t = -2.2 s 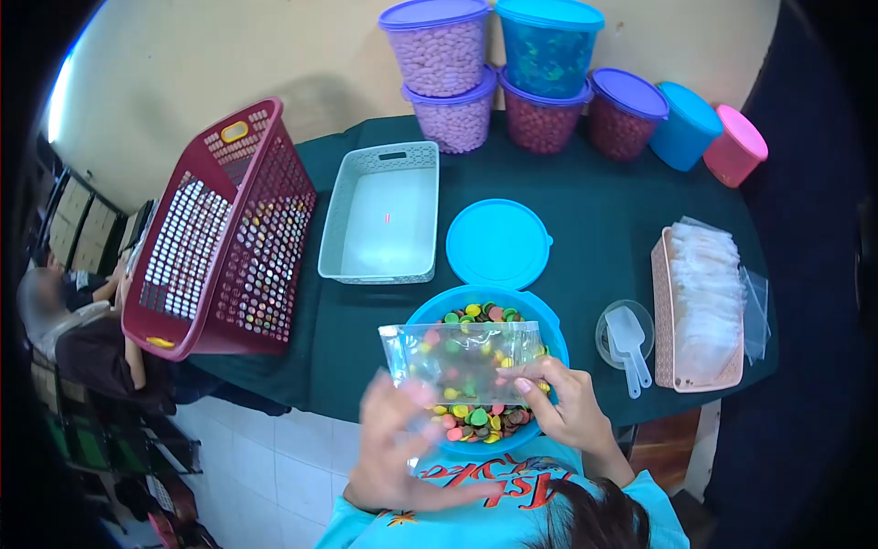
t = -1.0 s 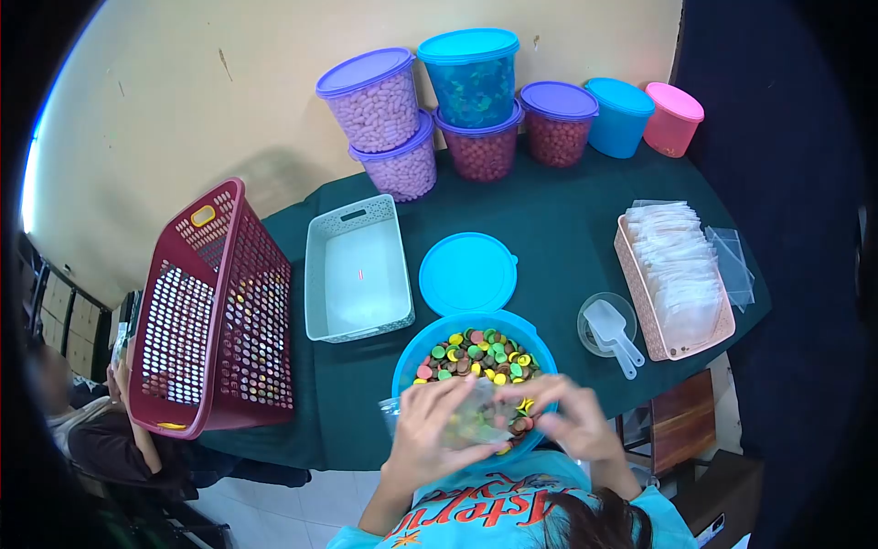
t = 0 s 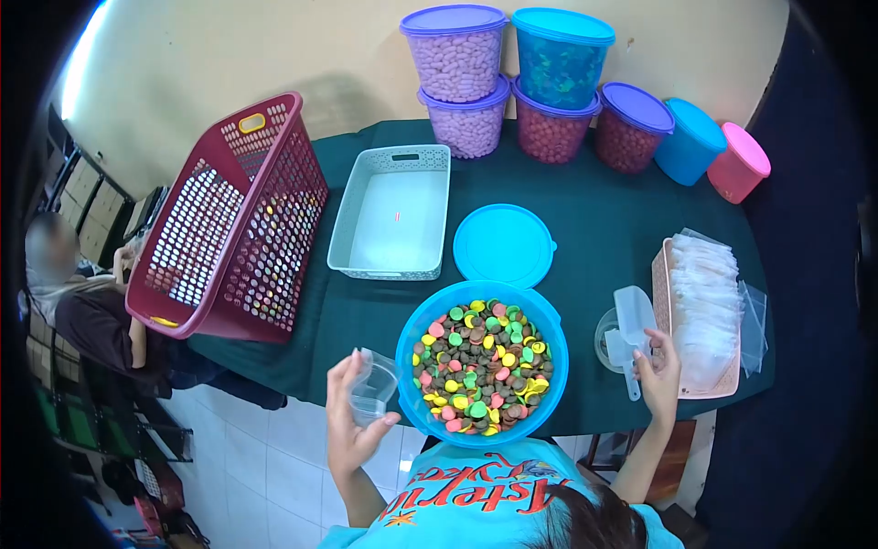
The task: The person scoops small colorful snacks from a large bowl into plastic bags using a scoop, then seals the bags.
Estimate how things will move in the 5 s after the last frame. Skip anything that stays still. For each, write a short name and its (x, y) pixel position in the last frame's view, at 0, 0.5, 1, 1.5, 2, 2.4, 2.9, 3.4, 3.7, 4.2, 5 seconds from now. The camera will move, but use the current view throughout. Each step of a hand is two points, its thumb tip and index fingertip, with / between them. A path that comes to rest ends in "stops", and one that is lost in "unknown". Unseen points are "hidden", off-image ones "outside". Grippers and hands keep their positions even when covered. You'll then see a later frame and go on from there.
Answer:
clear plastic zip bag: (370, 387) (383, 397) (373, 394) (390, 395) (403, 414) (406, 424) (389, 422) (391, 390) (393, 387) (393, 386) (380, 409)
large translucent plastic scoop: (635, 332) (551, 356) (510, 318) (487, 347) (493, 397) (487, 377) (509, 351) (503, 358) (521, 353) (512, 333) (511, 319)
left hand: (407, 420)/(356, 354) (409, 439)/(393, 366) (392, 437)/(384, 366) (415, 436)/(394, 362) (439, 446)/(388, 382) (445, 453)/(391, 393) (423, 452)/(379, 389) (419, 429)/(401, 355) (416, 428)/(402, 354) (418, 428)/(396, 349) (412, 446)/(379, 377)
right hand: (638, 355)/(646, 338) (564, 373)/(580, 361) (502, 326)/(506, 309) (494, 360)/(467, 341) (503, 413)/(474, 399) (491, 395)/(472, 372) (504, 365)/(499, 335) (499, 366)/(500, 340) (516, 359)/(521, 326) (512, 349)/(507, 321) (513, 320)/(514, 304)

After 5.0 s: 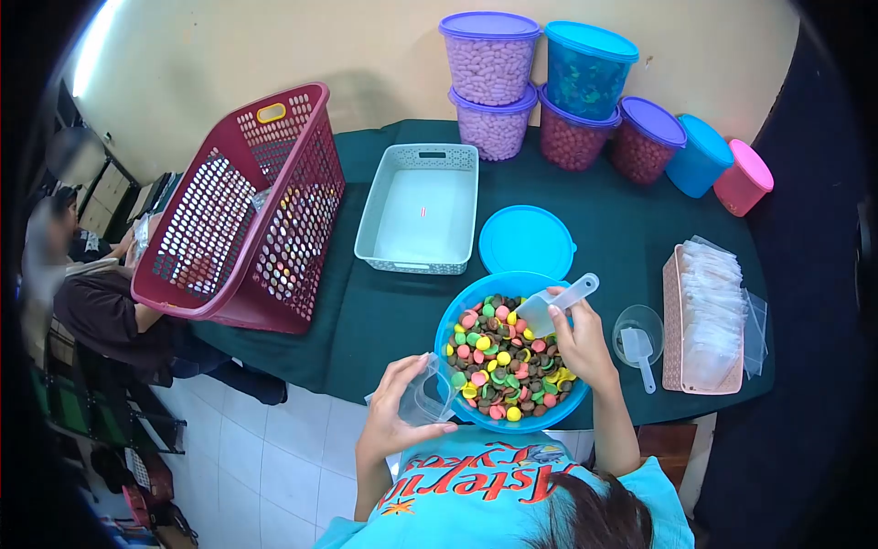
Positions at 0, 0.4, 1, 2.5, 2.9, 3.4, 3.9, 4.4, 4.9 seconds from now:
clear plastic zip bag: (425, 393) (431, 400) (448, 413) (403, 360) (401, 378) (400, 387) (404, 370) (422, 354) (434, 356)
large translucent plastic scoop: (551, 306) (544, 321) (550, 323) (530, 331) (524, 333) (512, 345) (509, 356) (534, 336) (485, 331)
left hand: (455, 430)/(428, 359) (460, 432)/(434, 371) (479, 438)/(439, 394) (425, 402)/(400, 326) (432, 417)/(391, 345) (431, 422)/(387, 354) (429, 410)/(398, 335) (442, 403)/(428, 315) (472, 395)/(449, 318)
right hand: (555, 306)/(553, 292) (548, 323)/(544, 310) (551, 327)/(544, 312) (535, 327)/(535, 322) (536, 319)/(529, 316) (516, 343)/(517, 337) (515, 345)/(511, 339) (551, 323)/(544, 317) (487, 337)/(492, 321)

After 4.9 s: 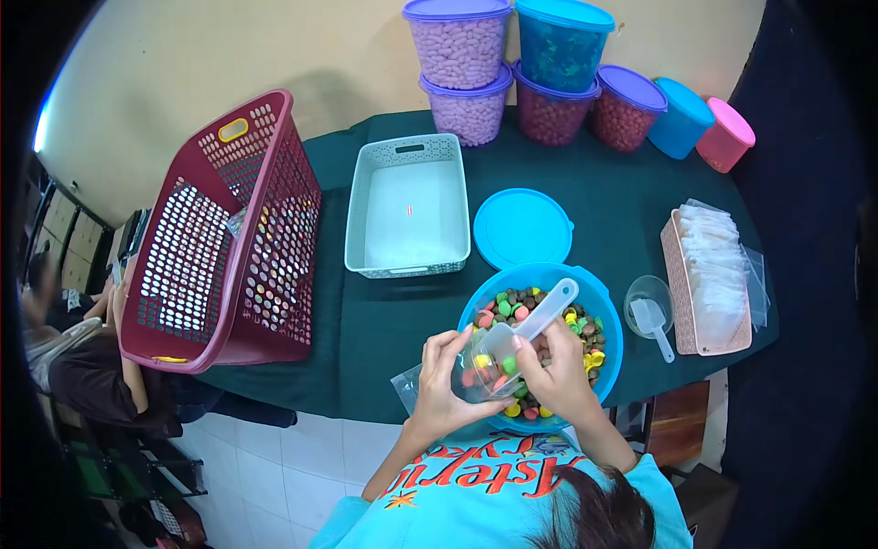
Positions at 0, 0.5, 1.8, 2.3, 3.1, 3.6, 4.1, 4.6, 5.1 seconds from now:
clear plastic zip bag: (460, 371) (445, 384) (502, 422) (528, 414) (457, 351) (456, 357) (455, 353) (461, 350) (455, 356)
large translucent plastic scoop: (513, 336) (502, 361) (539, 395) (593, 370) (571, 291) (559, 289) (543, 320) (544, 322) (542, 328)
left hand: (506, 402)/(470, 328) (502, 410)/(461, 339) (461, 374)/(536, 386) (501, 357)/(564, 374) (383, 301)/(478, 333) (386, 304)/(473, 330) (388, 299)/(468, 325) (396, 297)/(474, 322) (382, 309)/(465, 329)
right hand: (517, 342)/(518, 325) (505, 369)/(498, 342) (535, 414)/(523, 383) (599, 385)/(584, 354) (572, 308)/(574, 291) (562, 296)/(561, 278) (548, 313)/(549, 304) (550, 312)/(554, 292) (548, 318)/(548, 297)

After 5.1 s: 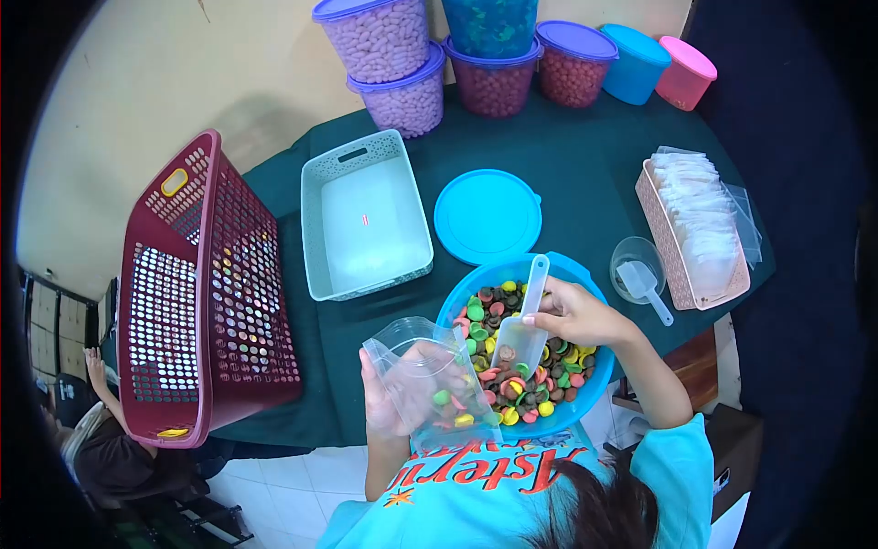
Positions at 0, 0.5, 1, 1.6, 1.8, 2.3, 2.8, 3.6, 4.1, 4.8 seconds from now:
clear plastic zip bag: (432, 384) (423, 389) (438, 393) (480, 395) (478, 399) (456, 388) (457, 386) (461, 386) (461, 399) (480, 393)
large translucent plastic scoop: (523, 329) (526, 353) (545, 329) (511, 260) (499, 293) (551, 275) (531, 321) (538, 337) (512, 250) (473, 281)
left hand: (347, 349)/(436, 355) (330, 360)/(432, 354) (348, 355)/(454, 356) (412, 345)/(508, 348) (409, 344)/(500, 341) (375, 348)/(476, 347) (379, 344)/(477, 346) (384, 341)/(483, 345) (386, 360)/(487, 355) (411, 343)/(495, 334)
right hand: (527, 319)/(523, 292) (530, 345)/(523, 323) (549, 314)/(535, 289) (514, 235)/(509, 208) (503, 277)/(523, 245) (559, 273)/(566, 243) (532, 315)/(540, 295) (535, 317)/(532, 304) (510, 215)/(512, 200) (476, 262)/(484, 221)

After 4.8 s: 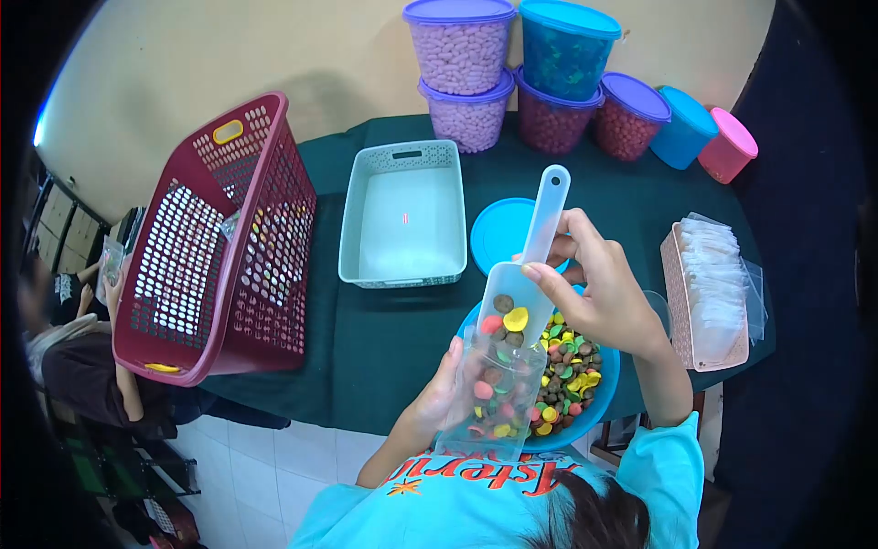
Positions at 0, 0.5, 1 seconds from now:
large translucent plastic scoop: (523, 285) (536, 275) (499, 323)
left hand: (444, 334)/(516, 345) (443, 337)/(517, 356) (431, 351)/(507, 355)
right hand: (530, 269)/(543, 237) (540, 264)/(554, 227) (501, 315)/(515, 276)

